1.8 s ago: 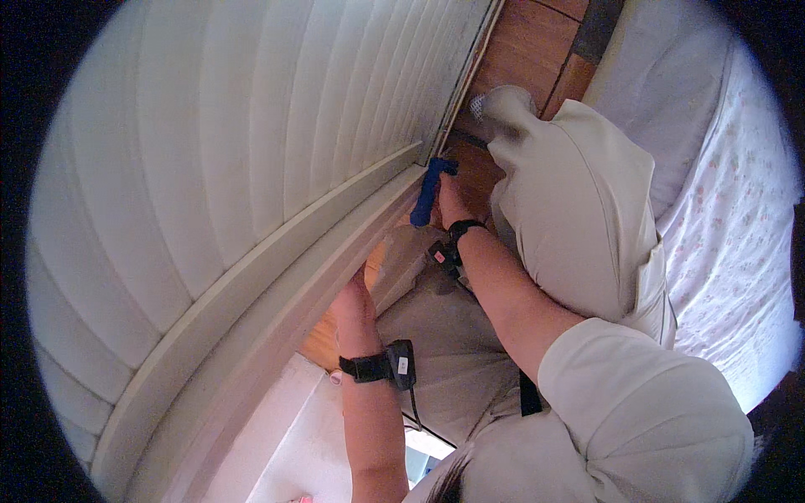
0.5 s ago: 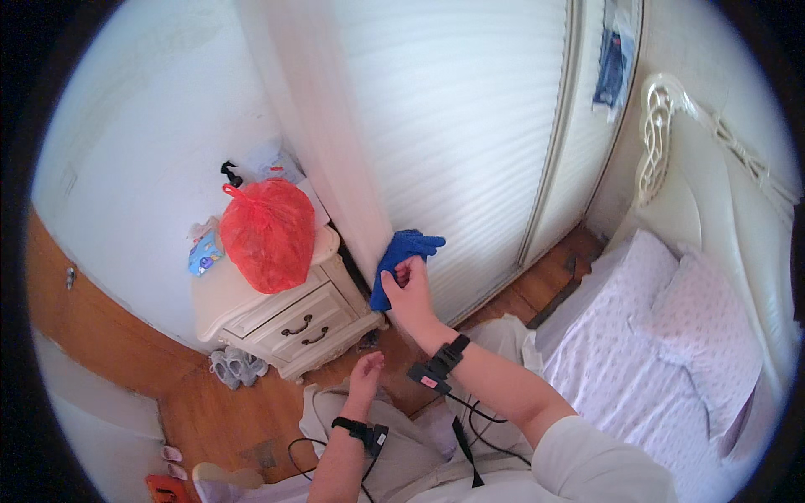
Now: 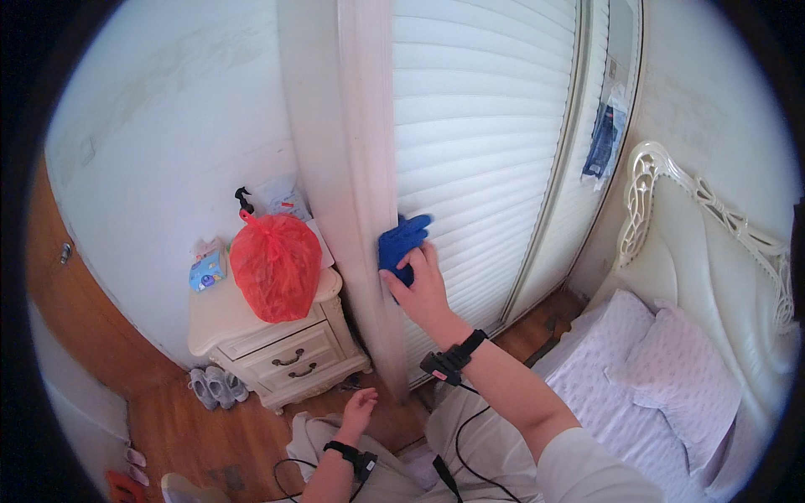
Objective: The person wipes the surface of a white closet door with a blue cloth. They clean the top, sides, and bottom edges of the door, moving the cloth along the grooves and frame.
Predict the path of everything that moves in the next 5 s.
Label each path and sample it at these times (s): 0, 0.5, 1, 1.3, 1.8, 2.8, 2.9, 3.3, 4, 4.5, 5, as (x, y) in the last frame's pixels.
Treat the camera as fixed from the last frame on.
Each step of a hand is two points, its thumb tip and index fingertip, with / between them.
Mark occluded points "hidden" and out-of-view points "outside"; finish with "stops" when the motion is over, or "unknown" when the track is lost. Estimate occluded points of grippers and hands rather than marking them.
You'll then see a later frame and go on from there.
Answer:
blue cleaning cloth: (399, 245) (407, 328) (401, 270) (394, 179) (387, 201) (395, 262) (388, 218) (393, 39) outside (400, 169) (400, 299)
left hand: (373, 400)/(374, 388) (372, 402)/(374, 391) (375, 401)/(379, 392) (379, 402)/(382, 394) (381, 405)/(385, 397) (377, 411)/(381, 404) (378, 409)/(382, 402) (384, 404)/(389, 397) (388, 403)/(391, 397) (382, 399)/(386, 392) (360, 337)/(360, 320)
right hand: (390, 268)/(408, 261) (399, 332)/(410, 318) (394, 272)/(404, 258) (406, 141)/(393, 142) (399, 172)/(391, 180) (404, 232)/(393, 236) (405, 179)/(392, 187) outside/(399, 7) outside (410, 111)/(395, 125) (408, 274)/(401, 275)

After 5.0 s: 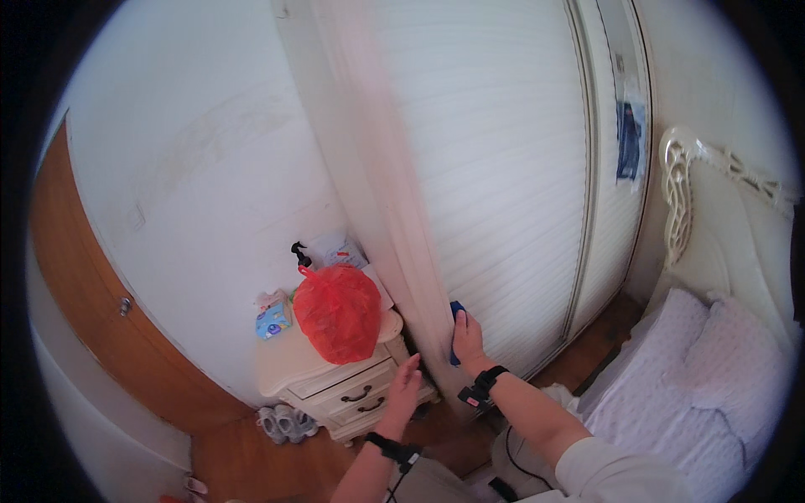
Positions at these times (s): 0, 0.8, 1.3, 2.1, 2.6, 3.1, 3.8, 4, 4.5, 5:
blue cleaning cloth: (454, 332) (453, 386) (455, 404) (449, 367) (436, 272) (397, 60) (443, 247) (463, 335) (456, 309) (442, 259)
left hand: (419, 371)/(418, 356) (389, 421)/(386, 415) (386, 425)/(386, 424) (383, 420)/(387, 420) (386, 421)/(392, 422) (395, 418)/(396, 415) (408, 406)/(411, 403) (424, 379)/(418, 366) (435, 300)/(432, 263) (363, 114)/(366, 67)
right hand: (459, 309)/(453, 309) (461, 382)/(459, 383) (463, 401)/(461, 402) (458, 367)/(454, 369) (440, 237)/(429, 235) outside/(388, 26) (439, 216)/(431, 221) (462, 304)/(455, 310) (457, 299)/(448, 306) (455, 182)/(440, 201)

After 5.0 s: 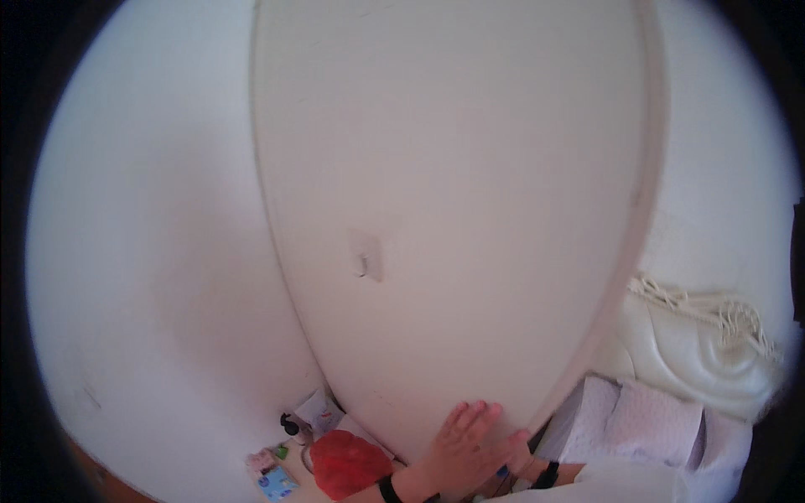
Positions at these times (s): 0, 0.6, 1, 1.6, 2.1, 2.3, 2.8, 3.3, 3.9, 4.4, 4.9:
blue cleaning cloth: (503, 473) (523, 399) (511, 406) (574, 249) (603, 40) (606, 34) (597, 153) (567, 314) (515, 403) (542, 357) (597, 170)
left hand: (505, 451)/(516, 428) (597, 233)/(638, 175) unknown
right hand: (498, 422)/(476, 424) (535, 358)/(500, 359) (522, 368)/(487, 370) (601, 154)/(544, 166) outside outside (625, 32)/(574, 68) (598, 197)/(540, 221) (535, 345)/(499, 354) (558, 305)/(514, 308) (621, 54)/(560, 79)

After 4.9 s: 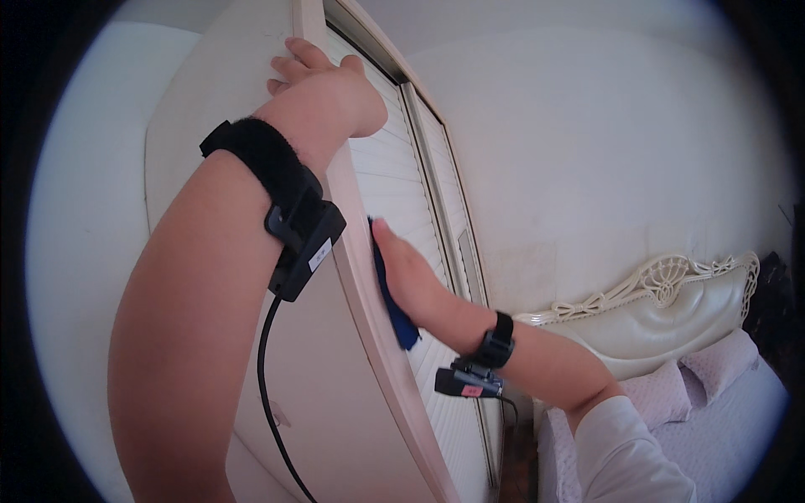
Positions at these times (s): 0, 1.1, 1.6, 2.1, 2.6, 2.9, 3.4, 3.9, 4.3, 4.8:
blue cleaning cloth: (391, 302) (427, 413) (447, 459) (404, 281) (350, 49) (348, 45) (386, 197) (420, 396) (447, 461) (457, 464)
left hand: (337, 100)/(331, 58) (343, 110)/(337, 70) (350, 101)/(340, 63) (380, 90)/(352, 55) unknown
right hand: (379, 208)/(352, 243) (421, 371)/(394, 375) (443, 430)/(421, 428) (411, 246)/(390, 246) (316, 100)/(296, 72) (324, 114)/(301, 76) (364, 112)/(340, 123) (419, 366)/(398, 353) (452, 441)/(432, 435) unknown

